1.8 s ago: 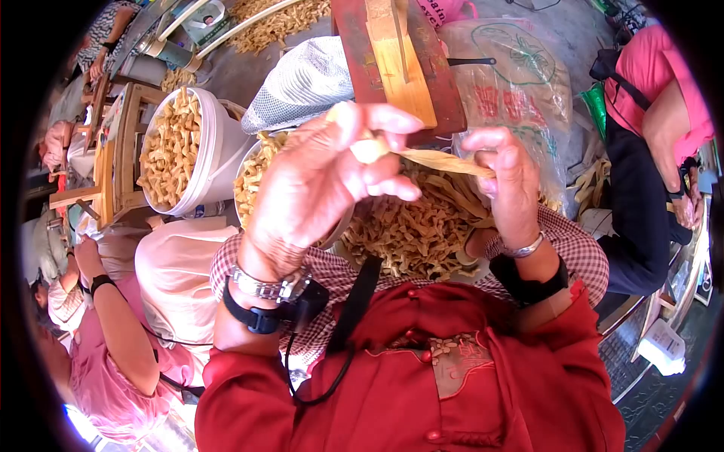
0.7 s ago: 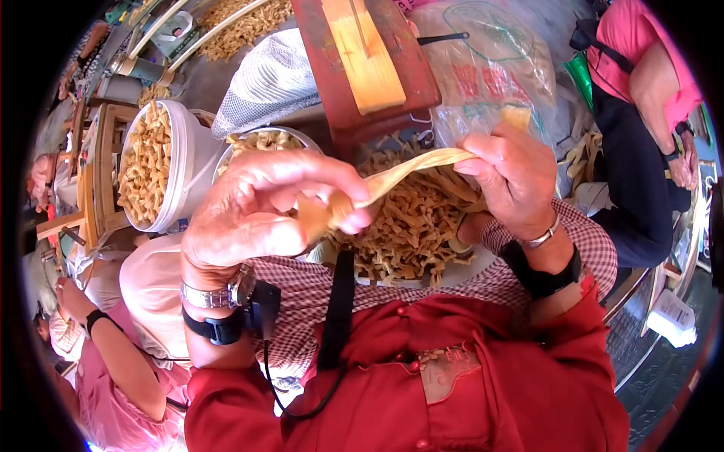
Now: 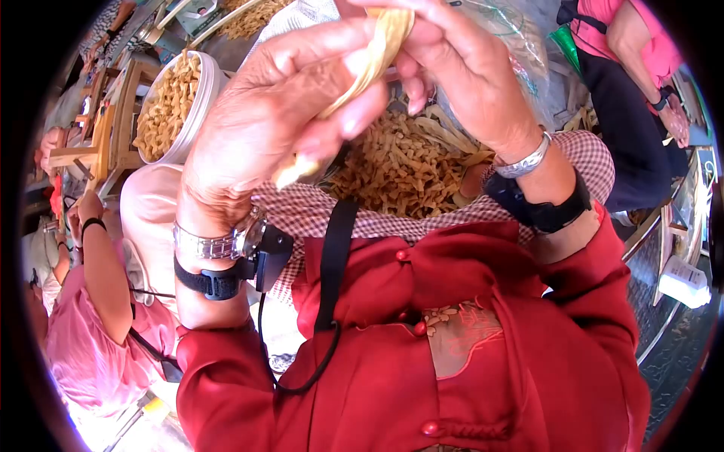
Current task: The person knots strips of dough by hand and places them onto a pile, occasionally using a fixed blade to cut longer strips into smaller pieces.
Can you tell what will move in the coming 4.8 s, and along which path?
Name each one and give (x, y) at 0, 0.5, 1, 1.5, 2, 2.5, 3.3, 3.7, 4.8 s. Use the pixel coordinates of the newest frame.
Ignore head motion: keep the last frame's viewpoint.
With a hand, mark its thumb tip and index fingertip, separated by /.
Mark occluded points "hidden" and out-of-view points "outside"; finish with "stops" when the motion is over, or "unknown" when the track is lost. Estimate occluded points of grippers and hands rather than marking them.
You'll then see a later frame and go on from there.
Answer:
short yellow dough strip: (376, 62) (406, 50) (398, 94) (381, 109) (391, 128) (386, 121) (408, 141) (421, 132) (420, 103)
left hand: (366, 43)/(403, 36) (409, 44)/(414, 49) (392, 48)/(405, 66) (384, 105)/(391, 101) (391, 139)/(398, 132) (384, 136)/(379, 119) (401, 157)/(407, 134) (389, 128)/(398, 113) (398, 102)/(398, 87)
right hand: (403, 32)/outside (396, 62)/(386, 66) (402, 116)/(407, 99) (405, 114)/(393, 96) (400, 138)/(406, 119) (396, 126)/(401, 111) (430, 111)/(422, 118) (464, 94)/(428, 109) (443, 90)/(439, 88)

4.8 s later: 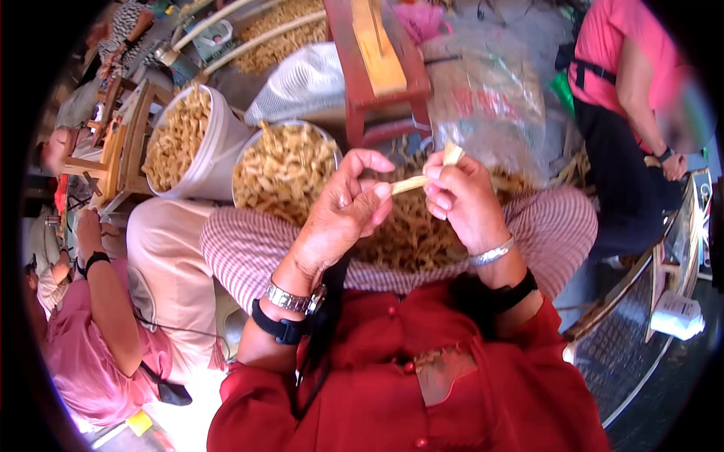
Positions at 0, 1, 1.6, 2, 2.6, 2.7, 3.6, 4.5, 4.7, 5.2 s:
short yellow dough strip: (411, 183) (384, 38) (371, 46) (377, 39) (377, 45) (366, 44) hidden hidden hidden hidden
left hand: (389, 184)/(391, 167) (363, 31)/(361, 34) (365, 38)/(367, 42) (371, 28)/(370, 32) (369, 35)/(368, 39) (365, 34)/(364, 39) (376, 177)/(377, 178) (379, 189)/(378, 181) stops
right hand: (432, 169)/(430, 167) (400, 33)/(398, 32) (408, 32)/(406, 53) (390, 35)/(386, 35) (386, 40)/(387, 39) (399, 34)/(398, 34) (468, 200)/(468, 205) (473, 225)/(472, 223) (459, 223)/(458, 216) (461, 217)/(462, 218)

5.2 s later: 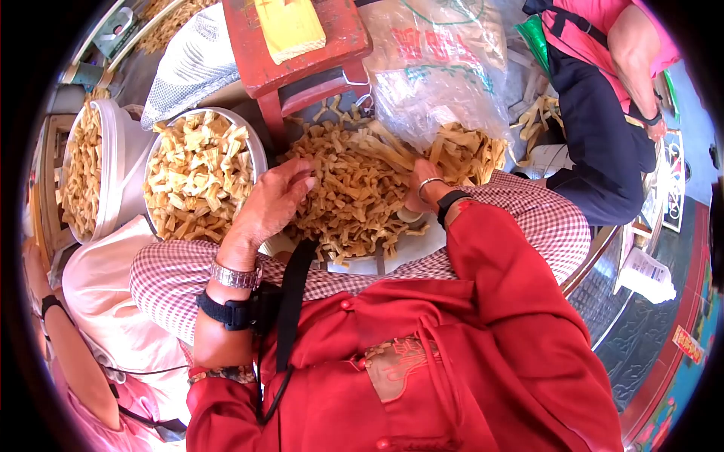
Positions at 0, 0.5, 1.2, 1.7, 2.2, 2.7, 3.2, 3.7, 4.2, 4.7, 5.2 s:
long yellow dough strip: (391, 148) (377, 153) (385, 159) (376, 143) (410, 139) (358, 167) (386, 211) (339, 217) (361, 240) (364, 197) (384, 198)
left hand: (310, 181)/(310, 168) (313, 182)/(311, 172) (362, 171)/(384, 146) (361, 153)/(361, 155) (376, 159)/(383, 156) (325, 136)/(366, 148) (390, 242)/(391, 251) (319, 218)/(321, 214) (388, 303)/(393, 224) (357, 196)/(388, 167) (244, 150)/(350, 165)
right hand: (412, 178)/(413, 178) (395, 181)/(395, 183) (388, 173)/(390, 167) (399, 120)/(401, 125) (451, 94)/(427, 103) (401, 214)/(352, 211) (424, 160)/(378, 174) (343, 222)/(325, 204) (390, 232)/(359, 213) (410, 162)/(380, 160) (424, 211)/(439, 210)

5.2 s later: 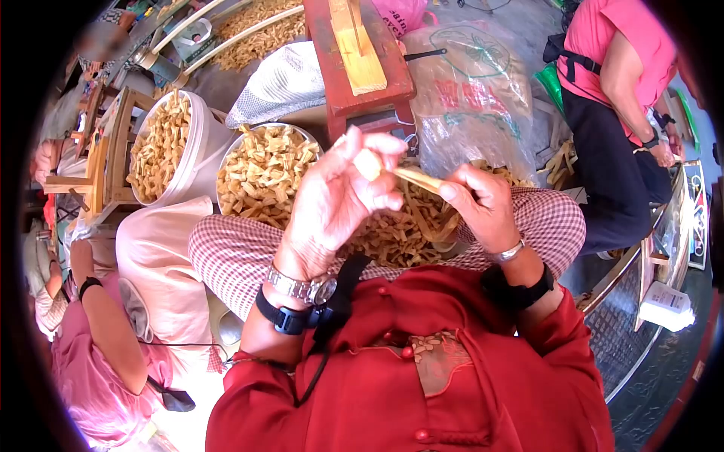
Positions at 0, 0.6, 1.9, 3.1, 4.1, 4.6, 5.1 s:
long yellow dough strip: (416, 177) (392, 171) (383, 33) (377, 115) (390, 123) (373, 99) (373, 101)
left hand: (345, 125)/(398, 143) (386, 151)/(389, 153) (323, 33)/(325, 48) (379, 102)/(380, 92) (376, 75)/(404, 98) (349, 72)/(355, 89) (335, 80)/(331, 82)
right hand: (441, 187)/(453, 194) (396, 185)/(399, 183) (401, 39)/(406, 43) (385, 98)/(384, 125) (411, 83)/(396, 82) (396, 117)/(395, 122) (404, 107)/(404, 129)

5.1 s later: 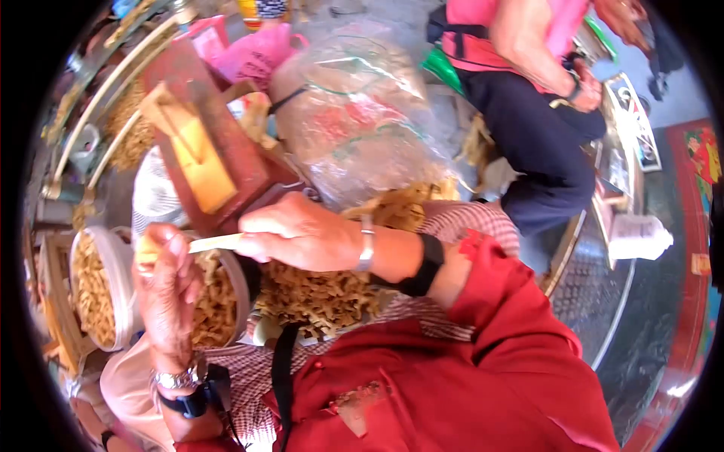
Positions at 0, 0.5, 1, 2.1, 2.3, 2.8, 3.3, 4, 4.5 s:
long yellow dough strip: (215, 243) (173, 127) (187, 316) (210, 263) (214, 229) (220, 249) (219, 250) (205, 235) (179, 131)
left hand: (172, 238)/(173, 235) (141, 138)/(145, 141) (214, 239)/(225, 276) (179, 254)/(189, 199) (176, 222)/(193, 186) (193, 268)/(198, 208) (170, 216)/(233, 209) (169, 220)/(175, 222) (149, 139)/(153, 144)
right hand: (243, 245)/(262, 253) (196, 117)/(218, 117) (205, 312)/(209, 296) (204, 240)/(209, 217) (218, 213)/(226, 211) (225, 222)/(224, 235) (237, 217)/(225, 207) (238, 242)/(249, 239) (214, 119)/(225, 119)

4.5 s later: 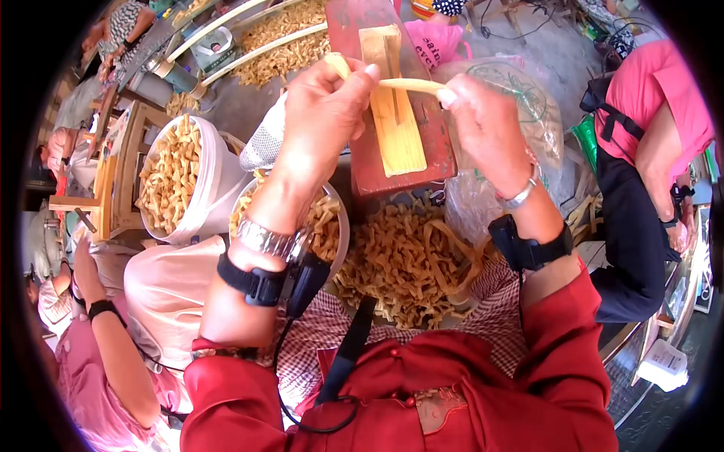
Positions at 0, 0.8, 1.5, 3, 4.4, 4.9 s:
long yellow dough strip: (407, 85) (467, 249) (436, 220) (415, 197) (410, 170) (471, 231)
left hand: (375, 71)/(373, 78) (463, 265)/(461, 273) (439, 211)/(433, 203) (408, 186)/(407, 180) (404, 229)/(386, 232) (451, 226)/(452, 247)
right hand: (447, 96)/(451, 102) (370, 370)/(375, 357) (455, 200)/(445, 219) (431, 207)/(424, 204) (430, 193)/(437, 184) (361, 356)/(358, 342)

